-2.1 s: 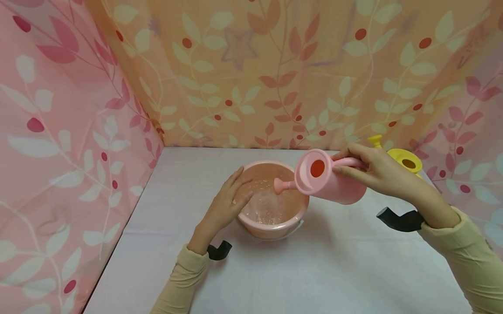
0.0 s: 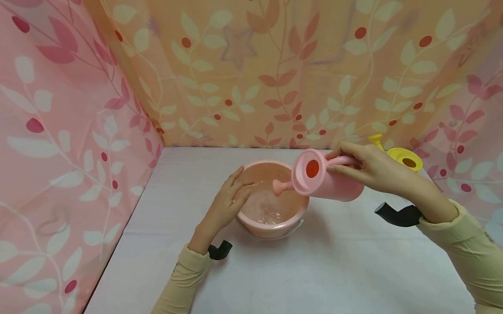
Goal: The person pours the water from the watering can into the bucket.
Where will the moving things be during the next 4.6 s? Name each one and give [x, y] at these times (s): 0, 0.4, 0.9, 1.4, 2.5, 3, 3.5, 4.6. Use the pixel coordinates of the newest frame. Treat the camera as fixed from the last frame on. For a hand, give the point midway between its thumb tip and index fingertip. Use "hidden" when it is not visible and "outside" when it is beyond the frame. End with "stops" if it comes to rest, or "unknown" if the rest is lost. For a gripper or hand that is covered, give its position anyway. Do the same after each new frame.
pink watering can: [326, 175] [326, 176] [326, 175] [326, 175] [325, 175] [324, 175] [323, 175] [317, 179]
right hand: [330, 170] [329, 171] [330, 171] [329, 171] [328, 171] [326, 170] [324, 171] [311, 176]

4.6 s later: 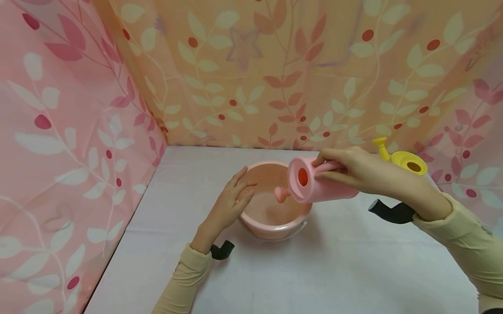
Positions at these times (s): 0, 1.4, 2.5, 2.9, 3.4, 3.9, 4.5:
pink watering can: [322, 181] [322, 182] [336, 179] [340, 179] [344, 179] [351, 181] [353, 184]
right hand: [317, 177] [317, 181] [329, 175] [336, 177] [344, 177] [358, 176] [366, 180]

